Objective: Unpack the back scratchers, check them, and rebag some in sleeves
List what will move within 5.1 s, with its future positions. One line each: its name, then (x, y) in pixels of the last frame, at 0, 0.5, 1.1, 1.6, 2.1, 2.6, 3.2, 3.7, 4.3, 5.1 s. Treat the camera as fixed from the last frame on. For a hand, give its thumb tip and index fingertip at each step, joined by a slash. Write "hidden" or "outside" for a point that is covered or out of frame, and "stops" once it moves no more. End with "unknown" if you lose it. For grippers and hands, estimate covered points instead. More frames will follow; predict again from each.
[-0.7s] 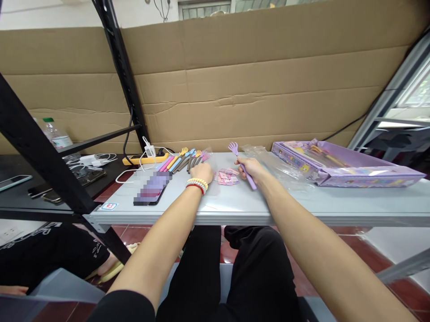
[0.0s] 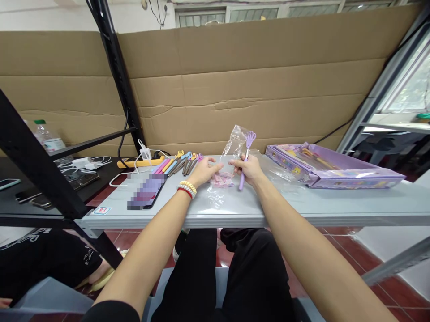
purple telescopic back scratcher: (246, 161) (233, 165) (228, 170) (223, 167) (224, 164) (227, 164) (225, 164) (220, 160) (207, 155) (208, 154)
clear plastic sleeve: (227, 157) (202, 133) (181, 135) (179, 132) (183, 139) (203, 149) (186, 136) (187, 133) (185, 138) (201, 149)
left hand: (222, 167)/(220, 170) (214, 157)/(211, 161) (203, 153)/(200, 156) (197, 149)/(197, 153) (201, 150)/(201, 153) (221, 160)/(217, 160) (217, 157)/(214, 155) (219, 157)/(216, 159) (216, 154)/(214, 156) (218, 158)/(216, 163)
right hand: (227, 163)/(243, 159) (217, 170)/(231, 164) (222, 166)/(226, 171) (222, 170)/(222, 171) (222, 167)/(222, 169) (224, 170)/(228, 150) (221, 164)/(224, 171) (224, 163)/(226, 154) (218, 167)/(221, 166) (216, 174)/(220, 165)

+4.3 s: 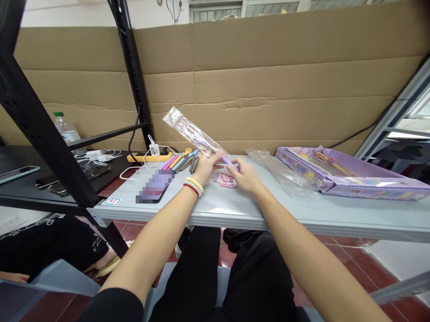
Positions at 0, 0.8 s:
clear plastic sleeve: (195, 135) (211, 148)

